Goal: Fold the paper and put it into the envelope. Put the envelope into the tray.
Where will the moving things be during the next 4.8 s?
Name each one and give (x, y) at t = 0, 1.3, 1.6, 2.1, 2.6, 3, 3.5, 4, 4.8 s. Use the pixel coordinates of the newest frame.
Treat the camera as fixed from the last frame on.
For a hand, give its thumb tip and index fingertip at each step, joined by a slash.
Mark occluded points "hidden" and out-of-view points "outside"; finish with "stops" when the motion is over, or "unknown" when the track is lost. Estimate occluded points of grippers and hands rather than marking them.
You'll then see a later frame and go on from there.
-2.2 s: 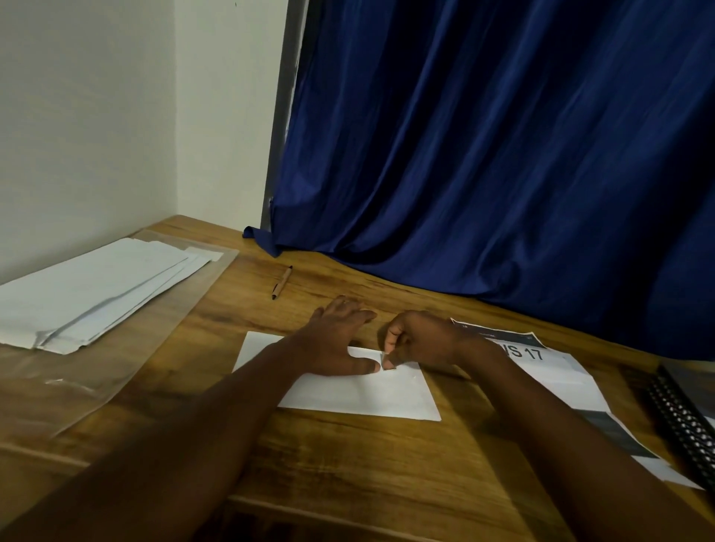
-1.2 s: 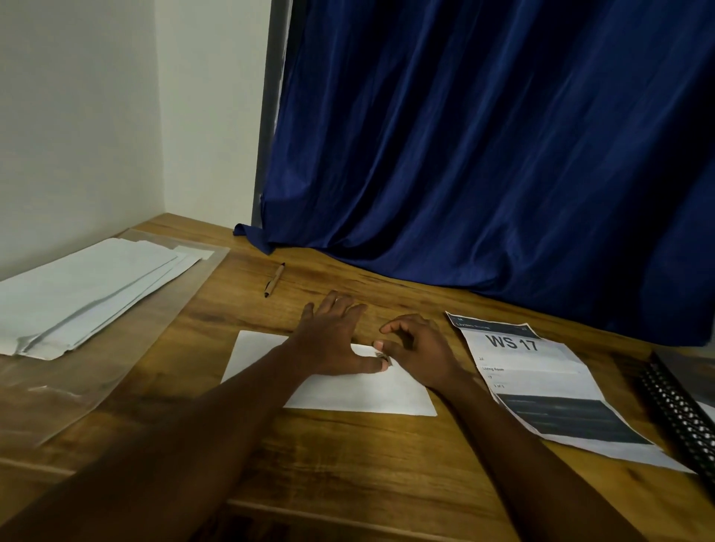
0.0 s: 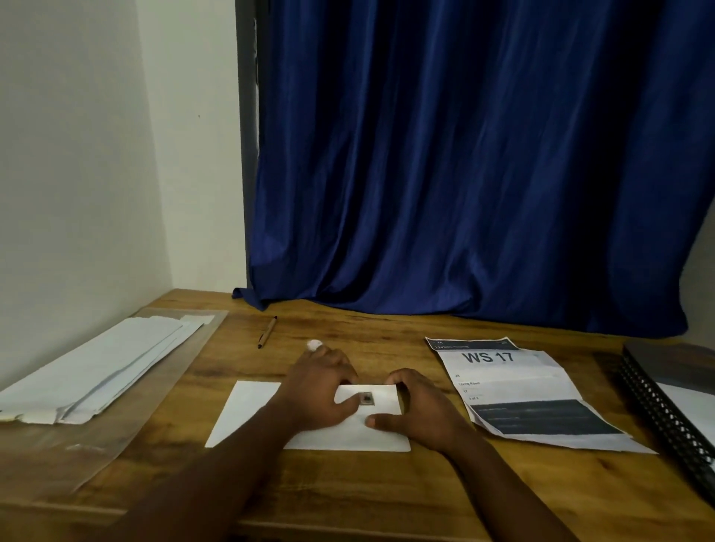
white envelope with stamp: (313, 416) (286, 454) (325, 421) (681, 355) outside (704, 427) stops
printed WS 17 paper: (520, 391) (520, 391) (520, 391) (520, 391) (520, 391) (520, 391) (507, 386) (498, 383) (354, 441)
left hand: (362, 397)/(357, 387) (302, 492)/(303, 418) (310, 467)/(305, 397) (516, 438)/(494, 386) (521, 466)/(510, 428) (498, 435)/(504, 431) (490, 429)/(477, 394) (487, 418)/(465, 382) (295, 409)/(296, 395)
right hand: (365, 420)/(383, 385) (314, 435)/(347, 432) (365, 416)/(363, 408) (711, 372)/(707, 369) outside (702, 370)/(697, 362) (537, 432)/(543, 428) (520, 393)/(553, 406) (317, 383)/(316, 399)

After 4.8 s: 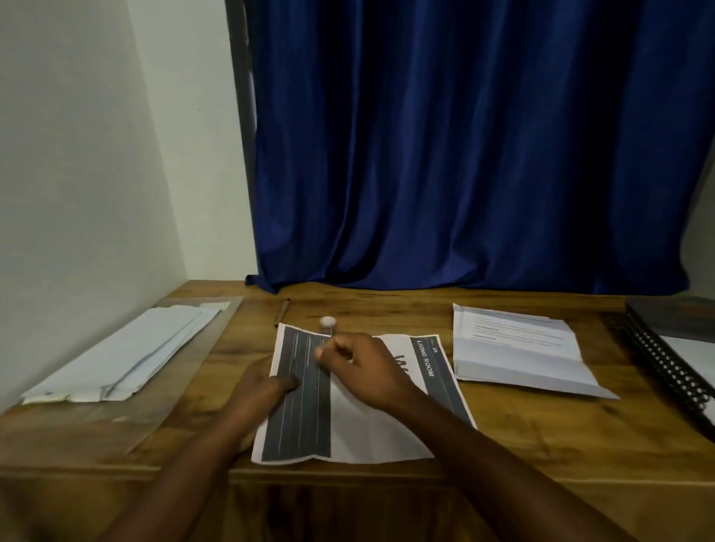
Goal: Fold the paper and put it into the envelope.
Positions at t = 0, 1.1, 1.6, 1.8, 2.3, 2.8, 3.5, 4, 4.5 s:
printed WS 17 paper: (360, 402) (354, 405) (354, 404) (355, 402) (355, 399) (385, 383) (335, 384) (335, 394) (366, 385)
left hand: (300, 375)/(301, 362) (326, 385)/(312, 353) (331, 399)/(319, 360) (328, 397)/(313, 359) (328, 396)/(313, 357) (376, 398)/(375, 365) (298, 336)/(306, 331) (268, 330)/(282, 328) (349, 382)/(350, 347)
right hand: (319, 348)/(319, 364) (380, 370)/(394, 344) (378, 384)/(383, 354) (391, 368)/(398, 352) (404, 365)/(426, 355) (446, 357)/(446, 359) (382, 354)/(369, 361) (365, 397)/(355, 381) (347, 366)/(342, 357)

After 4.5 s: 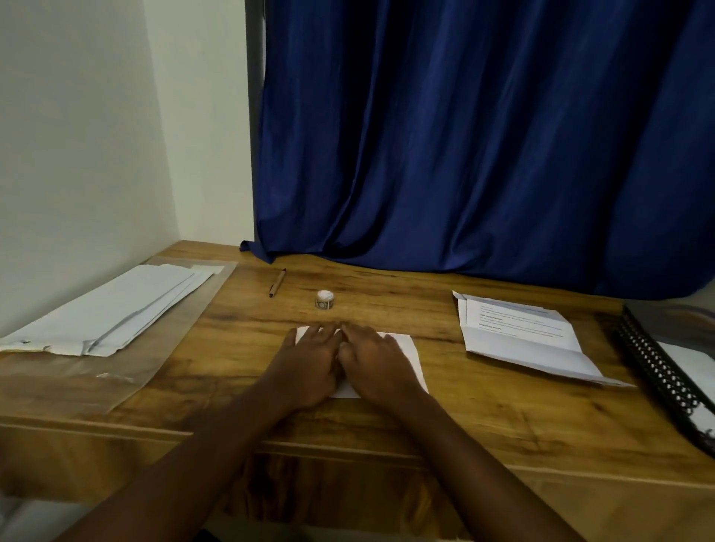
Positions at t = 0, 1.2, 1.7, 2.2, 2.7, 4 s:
printed WS 17 paper: (360, 363) (355, 363) (350, 366) (350, 364) (350, 369) (359, 349)
white envelope with yellow flap strip: (98, 306) (98, 306) (98, 306) (98, 306) (98, 306) (126, 302)
left hand: (343, 359)/(347, 324) (336, 371)/(353, 345) (332, 355)/(338, 326) (346, 375)/(343, 340) (341, 381)/(329, 338) (145, 298)/(118, 280)
right hand: (344, 343)/(338, 332) (382, 361)/(375, 361) (365, 354)/(368, 331) (352, 367)/(354, 337) (366, 386)/(363, 355) (347, 327)/(347, 314)

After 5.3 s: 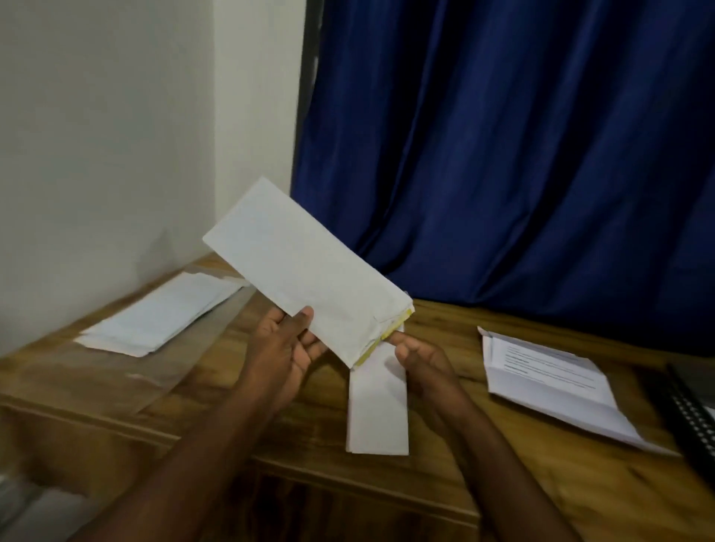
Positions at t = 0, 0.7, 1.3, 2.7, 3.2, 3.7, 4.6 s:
printed WS 17 paper: (379, 386) (422, 427) (452, 457) (441, 463) (443, 463) (449, 463) (482, 442)
white envelope with yellow flap strip: (309, 272) (338, 347) (339, 377) (333, 384) (345, 385) (340, 385) (326, 370)
left hand: (309, 310)/(310, 292) (339, 369)/(352, 370) (394, 445)/(409, 341) (402, 449)/(414, 353) (383, 444)/(415, 342) (386, 434)/(408, 344) (377, 416)/(394, 335)
right hand: (383, 347)/(375, 345) (402, 356)/(391, 362) (413, 394)/(413, 399) (399, 389)/(400, 383) (400, 391)/(406, 376) (399, 390)/(416, 387) (446, 410)/(444, 404)

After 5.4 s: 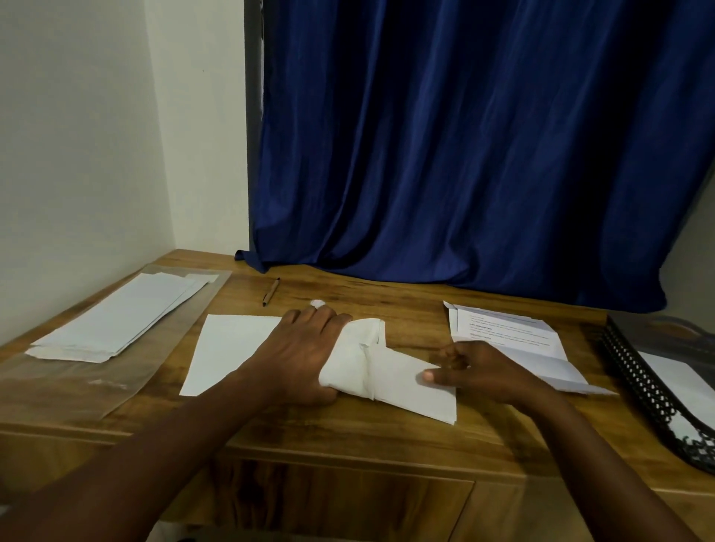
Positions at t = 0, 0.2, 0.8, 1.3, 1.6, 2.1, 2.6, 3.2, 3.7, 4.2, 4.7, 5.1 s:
white envelope with yellow flap strip: (285, 356) (288, 357) (300, 359) (313, 361) (306, 360) (333, 386) (362, 394) (374, 395) (369, 395) (375, 398) (361, 401) (364, 399)
left hand: (344, 390)/(351, 313) (347, 390)/(354, 311) (360, 396)/(366, 310) (372, 403)/(380, 315) (366, 401)/(379, 313) (382, 346)/(357, 304) (357, 319)/(356, 313) (367, 313)/(358, 307) (366, 318)/(366, 314) (366, 321)/(366, 303) (374, 328)/(366, 301) (364, 319)/(365, 318)
right hand: (420, 374)/(433, 359) (437, 381)/(440, 374) (392, 363)/(391, 362) (382, 360)/(380, 371) (386, 377)/(381, 372) (408, 328)/(415, 318) (382, 310)/(381, 316) (382, 316)/(380, 307) (380, 318)/(372, 313) (373, 319)/(376, 306) (367, 323)/(368, 329) (373, 321)/(375, 324)

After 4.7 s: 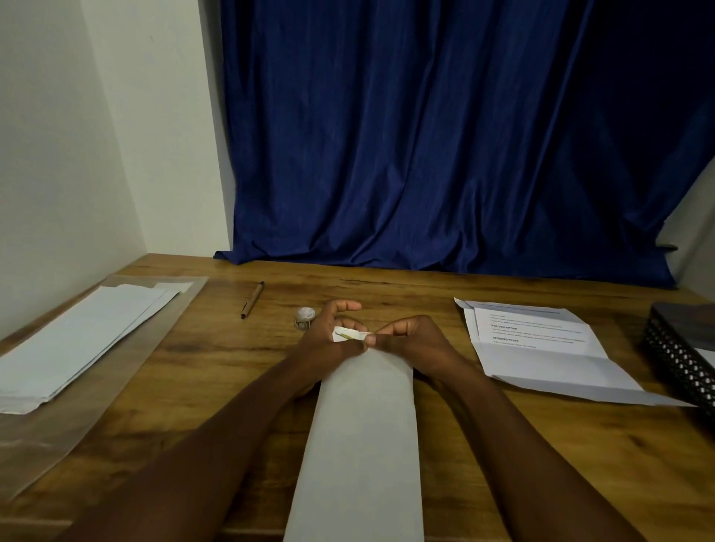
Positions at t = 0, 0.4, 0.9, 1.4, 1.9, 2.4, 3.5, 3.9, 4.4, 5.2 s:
white envelope with yellow flap strip: (362, 431) (366, 428) (353, 413) (324, 364) (324, 379) (327, 384) (335, 382) stops
small roll of stamps: (305, 317) (305, 317) (305, 317) (305, 317) (305, 317) (305, 317) (352, 299) (350, 295) (347, 301) (346, 301)
left hand: (373, 343)/(362, 309) (361, 332)/(362, 330) (379, 346)/(366, 333) (313, 358)/(322, 355) (292, 411)/(310, 375) (298, 411)/(300, 370) (350, 317)/(348, 285) (348, 306)/(349, 282) (346, 305)/(354, 297) (346, 308)/(349, 291)
right hand: (365, 337)/(366, 343) (372, 333)/(375, 336) (381, 323)/(383, 328) (411, 296)/(406, 301) (415, 373)/(400, 372) (402, 334)/(392, 338) (365, 304)/(356, 293) (361, 299)/(356, 290) (358, 308)/(354, 295) (364, 303)/(360, 297)

